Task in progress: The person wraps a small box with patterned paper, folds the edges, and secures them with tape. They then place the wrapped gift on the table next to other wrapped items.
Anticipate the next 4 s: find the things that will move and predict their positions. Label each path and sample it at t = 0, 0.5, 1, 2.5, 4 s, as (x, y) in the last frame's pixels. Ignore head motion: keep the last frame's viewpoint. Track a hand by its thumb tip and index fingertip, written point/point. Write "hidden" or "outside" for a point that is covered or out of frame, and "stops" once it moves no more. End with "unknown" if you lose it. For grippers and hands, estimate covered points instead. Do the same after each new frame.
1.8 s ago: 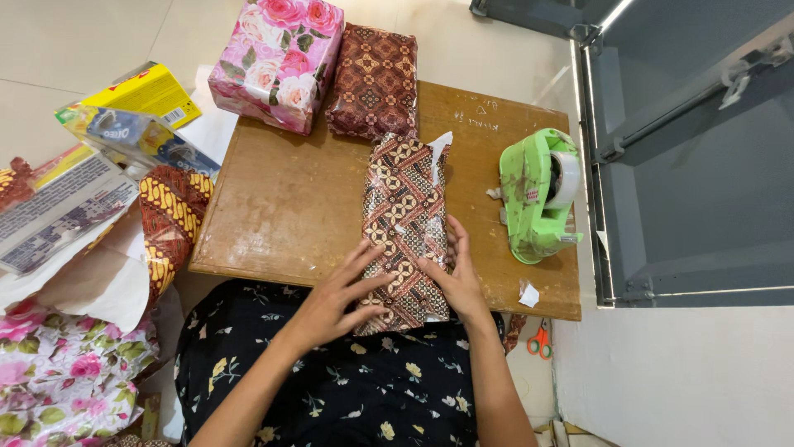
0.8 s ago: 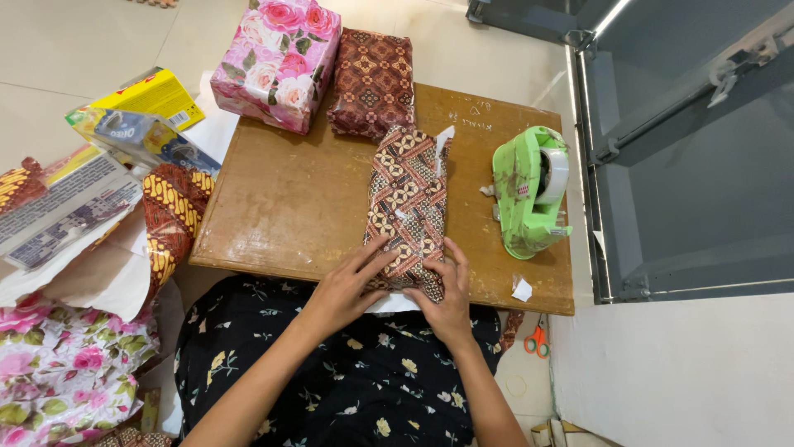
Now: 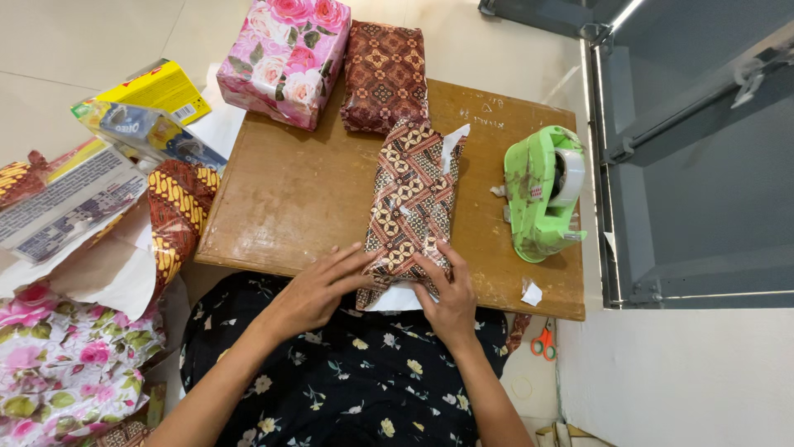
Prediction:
left hand: (342, 295)/(374, 274) (372, 282)/(365, 281) (369, 280)/(354, 284) (394, 295)/(403, 276) (388, 287)/(388, 273)
right hand: (412, 285)/(417, 256) (416, 290)/(417, 257) (433, 294)/(431, 290) (411, 289)/(420, 290) (414, 284)/(422, 286)

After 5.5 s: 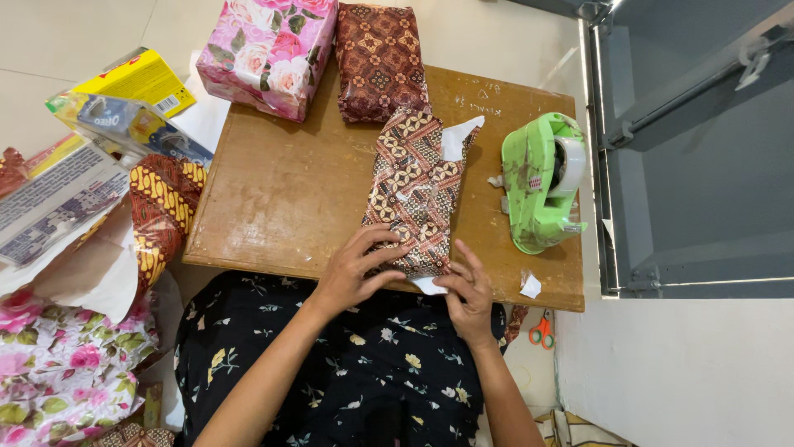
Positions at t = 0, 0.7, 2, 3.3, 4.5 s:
small box in brown and cream batik wrapping paper: (416, 196) (414, 198) (386, 216) (405, 288) (411, 300)
left hand: (399, 275)/(405, 249) (393, 272)/(393, 244) (406, 289)/(398, 268) (391, 252)/(395, 219) (413, 292)/(401, 243)
right hand: (447, 285)/(440, 281) (456, 285)/(444, 289) (432, 267)/(445, 233) (426, 291)/(422, 266) (466, 285)/(508, 225)

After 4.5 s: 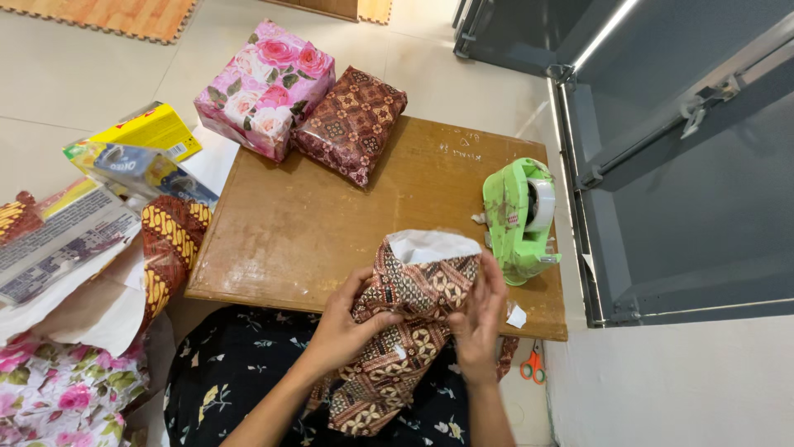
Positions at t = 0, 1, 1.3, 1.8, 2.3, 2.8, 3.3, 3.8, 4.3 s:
small box in brown and cream batik wrapping paper: (399, 325) (397, 331) (393, 332) (386, 328) (370, 329) (375, 329) (373, 325) (386, 314) (390, 315)
left hand: (401, 319)/(389, 272) (394, 308)/(393, 269) (387, 299)/(382, 267) (399, 287)/(381, 250) (396, 290)/(381, 242) (396, 289)/(389, 249) (387, 283)/(383, 241) (385, 272)/(355, 234) (386, 272)/(362, 239)
right hand: (449, 308)/(486, 253) (435, 295)/(448, 273) (433, 300)/(434, 295) (424, 277)/(422, 277) (437, 253)/(435, 246) (438, 244)/(431, 247) (462, 249)/(445, 246) (432, 278)/(435, 255) (433, 275)/(433, 254)

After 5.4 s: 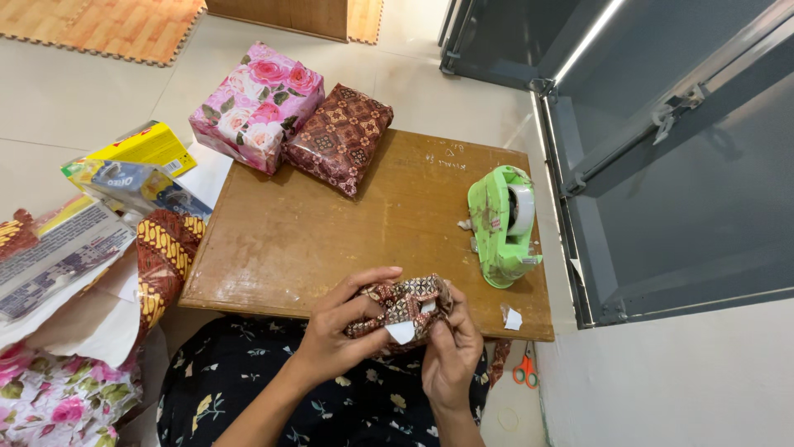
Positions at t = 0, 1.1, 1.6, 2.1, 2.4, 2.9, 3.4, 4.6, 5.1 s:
small box in brown and cream batik wrapping paper: (397, 315) (400, 306) (396, 308) (371, 279) (379, 258) (382, 262) (381, 256) stops
left hand: (391, 329)/(381, 319) (389, 323)/(392, 306) (388, 311)/(385, 302) (344, 232)/(348, 219) (319, 255)/(313, 226) (369, 327)/(366, 261) (361, 310)/(368, 268) (350, 331)/(365, 316) (346, 320)/(353, 314)
right hand: (438, 322)/(433, 325) (437, 320)/(451, 288) (443, 270)/(446, 269) (449, 264)/(456, 232) (422, 281)/(420, 261) (412, 291)/(414, 267) (380, 330)/(397, 272) (386, 321)/(396, 284) (404, 332)/(404, 311)

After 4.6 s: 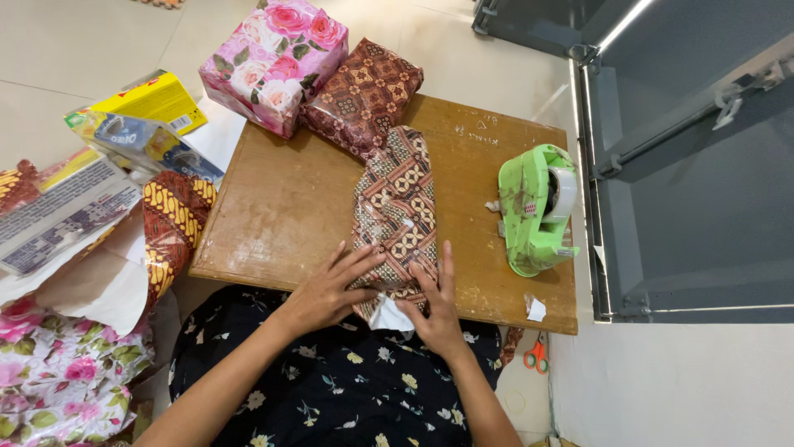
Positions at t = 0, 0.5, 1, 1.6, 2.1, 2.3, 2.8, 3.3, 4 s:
left hand: (362, 308)/(379, 294) (359, 297)/(367, 292) (362, 298)/(371, 291) (370, 286)/(370, 278) (372, 277)/(372, 268) (366, 272)/(369, 264) (376, 274)/(372, 259) (383, 261)/(363, 235) (369, 263)/(353, 210)
right hand: (400, 301)/(414, 263) (417, 312)/(420, 291) (419, 311)/(413, 297) (415, 289)/(415, 286) (411, 284)/(417, 285) (412, 278)/(422, 283) (414, 266)/(418, 259) (408, 262)/(436, 235) (451, 254)/(459, 240)

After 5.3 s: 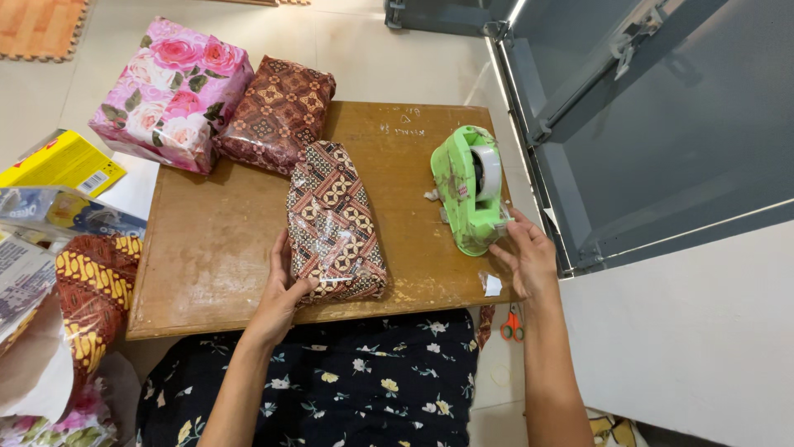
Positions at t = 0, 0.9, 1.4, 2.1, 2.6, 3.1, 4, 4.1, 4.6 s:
right hand: (514, 223)/(508, 216) (507, 228)/(514, 222) (517, 219)/(527, 202) (504, 245)/(505, 237) (512, 228)/(519, 218) (521, 222)/(518, 214) (503, 262)/(506, 250) (502, 252)/(516, 237) (508, 239)/(499, 233)

